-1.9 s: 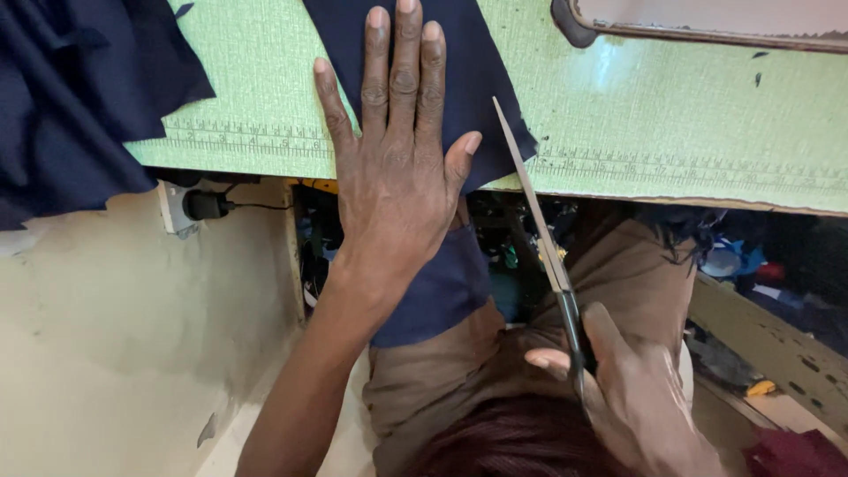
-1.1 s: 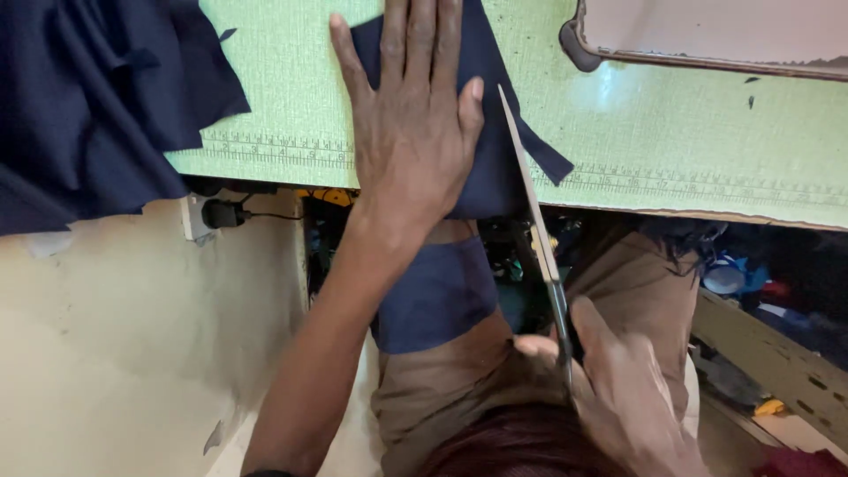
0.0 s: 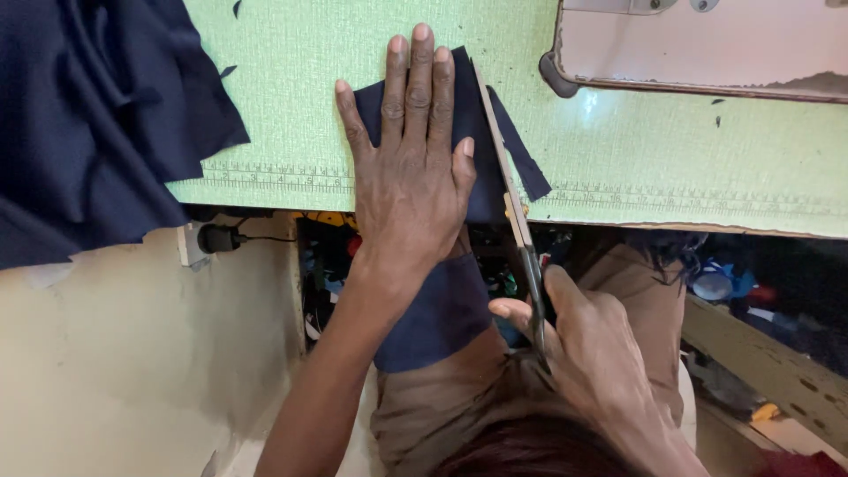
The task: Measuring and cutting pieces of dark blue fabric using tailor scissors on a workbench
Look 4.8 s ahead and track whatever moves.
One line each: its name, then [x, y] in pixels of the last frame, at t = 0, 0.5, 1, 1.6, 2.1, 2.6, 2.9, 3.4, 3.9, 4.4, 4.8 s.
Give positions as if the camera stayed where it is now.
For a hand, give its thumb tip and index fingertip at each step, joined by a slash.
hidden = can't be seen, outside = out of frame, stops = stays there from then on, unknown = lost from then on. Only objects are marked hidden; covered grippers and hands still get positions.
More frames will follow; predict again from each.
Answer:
black-handled tailor scissors: [518, 221] [556, 291] [598, 253] [583, 256] [579, 258] [577, 264] [580, 270] [578, 268] [575, 265] [542, 307] [545, 306]
dark blue fabric piece: [450, 139] [480, 187] [450, 253] [442, 236] [444, 254] [447, 134] [456, 115] [430, 104] [451, 127] stops
left hand: [467, 128]/[444, 53] [468, 71]/[457, 50] [349, 244]/[372, 211] [450, 276]/[448, 251] [428, 258]/[433, 238] [415, 72]/[397, 68] [441, 97]/[428, 80] [478, 179]/[473, 167] [479, 185]/[486, 195] [473, 187]/[481, 197] [489, 192]/[490, 199]
right hand: [498, 311]/[554, 308] [548, 367]/[549, 395] [586, 327]/[591, 382] [568, 329]/[575, 357] [566, 330]/[566, 361] [566, 337]/[581, 366] [574, 348]/[587, 390] [574, 343]/[586, 381] [570, 345]/[575, 366] [556, 392]/[559, 407] [555, 392]/[562, 413]

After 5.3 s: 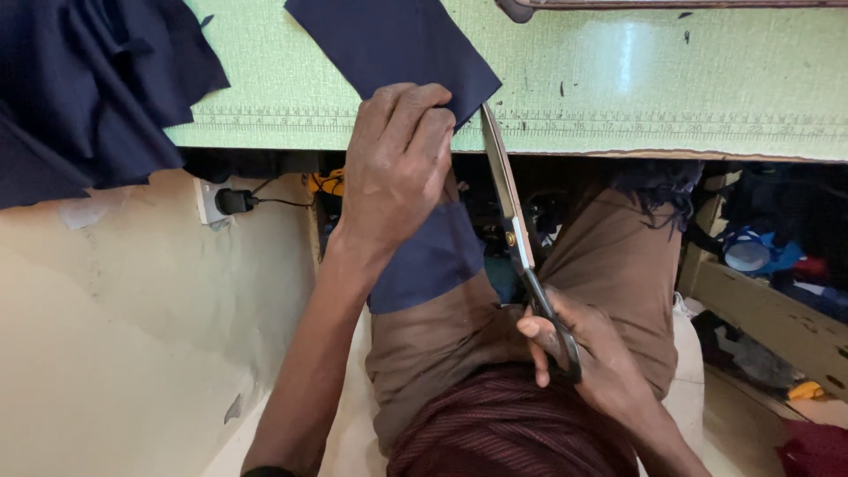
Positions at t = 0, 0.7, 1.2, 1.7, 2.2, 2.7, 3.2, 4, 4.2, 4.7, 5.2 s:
black-handled tailor scissors: [515, 240] [530, 231] [548, 205] [521, 175] [514, 173] [502, 148] [627, 208] [573, 138] [569, 137] [583, 145] outside
dark blue fabric piece: [398, 50] [399, 58] [425, 82] [416, 77] [414, 81] [418, 80] [443, 90] [459, 96] [457, 94] [462, 99] [425, 66]
left hand: [439, 113]/[446, 124] [428, 109]/[435, 104] [461, 81]/[424, 7] [456, 94]/[427, 21] [459, 95]/[425, 21] [468, 99]/[432, 17] [423, 1]/outside [459, 27]/outside [459, 30]/outside [458, 25]/outside unknown
right hand: [521, 319]/[527, 338] [540, 320]/[547, 339] [559, 296]/[594, 306] [506, 274]/[567, 247] [496, 265]/[556, 250] [491, 239]/[541, 246] [584, 276]/[557, 295] [573, 246]/[643, 209] [569, 242]/[642, 207] [582, 228]/[645, 221] [736, 110]/[785, 43]

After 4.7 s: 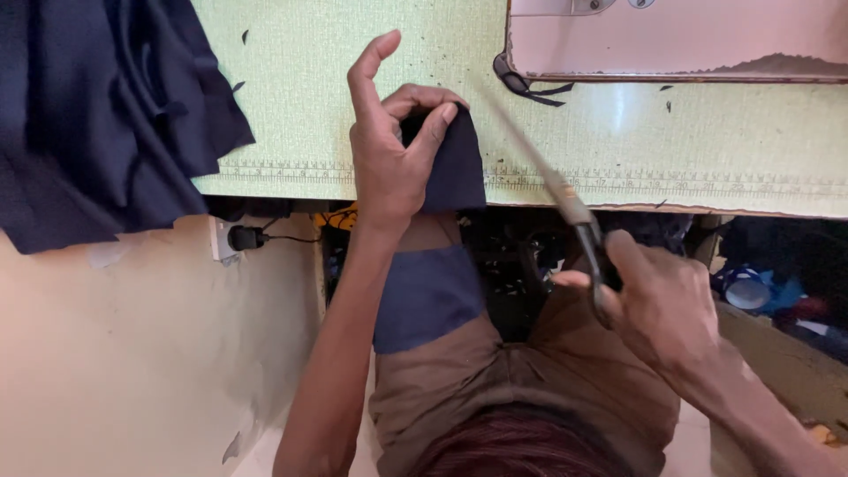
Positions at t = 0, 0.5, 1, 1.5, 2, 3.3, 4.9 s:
black-handled tailor scissors: [567, 201] [798, 63] stops
dark blue fabric piece: [452, 166] [413, 140] [375, 114] [340, 39] outside hidden hidden
dark blue fabric piece: [428, 298] [428, 298] [428, 298] [428, 298] [428, 298] [418, 290] [447, 220]
right hand: [568, 278]/[627, 273] [703, 175]/[740, 121] [470, 202]/[488, 180] outside outside [484, 310]/[484, 303] [497, 350]/[508, 299]

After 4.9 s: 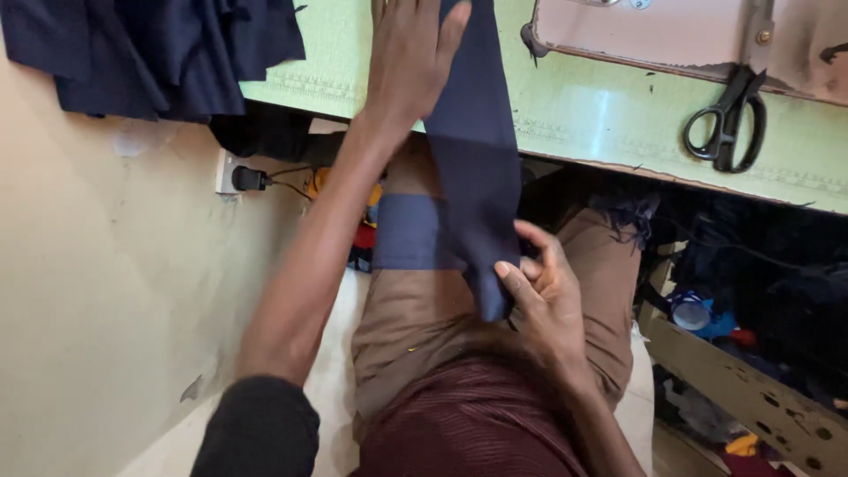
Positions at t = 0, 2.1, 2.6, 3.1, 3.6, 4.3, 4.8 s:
dark blue fabric piece: [474, 146] [450, 48] [453, 42] [443, 35] [456, 63] [450, 55] [458, 82]
right hand: [502, 263]/[513, 228] [487, 106]/[502, 115] [484, 110]/[498, 114] [474, 167]/[488, 116] [528, 150]/[542, 99] [572, 109]/[550, 97] [561, 111]/[533, 101]

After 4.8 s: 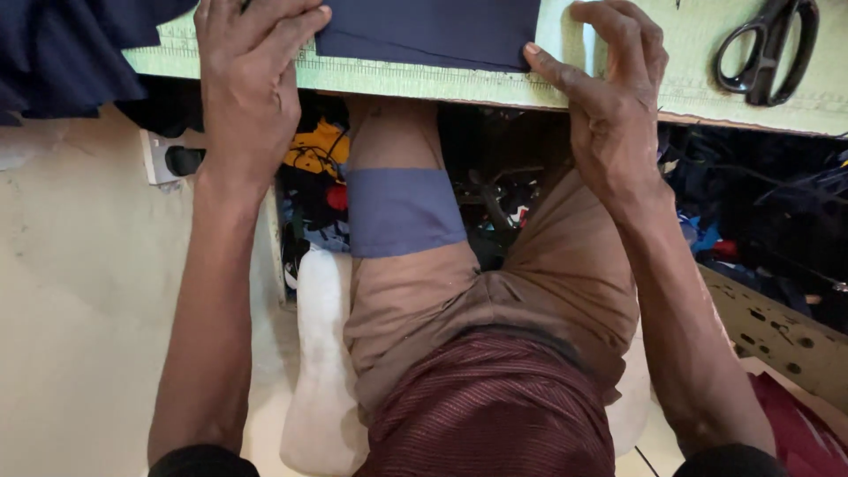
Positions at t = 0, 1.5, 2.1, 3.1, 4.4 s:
black-handled tailor scissors: [775, 33] hidden [584, 240] [516, 202] [514, 114]
dark blue fabric piece: [424, 29] [524, 23] [511, 26] [515, 17] [514, 12]
left hand: [281, 31]/[323, 14] [462, 87]/[477, 66] [445, 112]/[445, 97] [472, 87]/[474, 100] [475, 105]/[469, 110]

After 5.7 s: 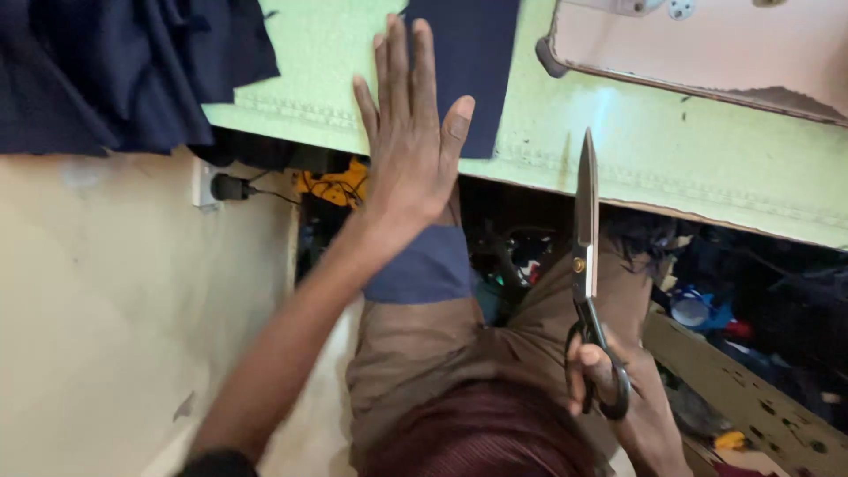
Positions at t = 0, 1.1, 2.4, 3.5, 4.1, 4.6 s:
black-handled tailor scissors: [584, 269] [538, 248] [519, 205] [633, 247] [570, 161] [725, 191]
dark blue fabric piece: [464, 73] [470, 95] [463, 98] [478, 116] [483, 127] [468, 107]
left hand: [470, 103]/[423, 27] [498, 113]/[469, 42] [486, 94]/[466, 23] [481, 49]/[480, 33] [501, 64]/outside [506, 17]/outside
right hand: [580, 334]/[566, 363] [512, 334]/[561, 318] [493, 289]/[542, 283] [583, 301]/[551, 305] [563, 258]/[627, 229] [682, 251]/[670, 247]

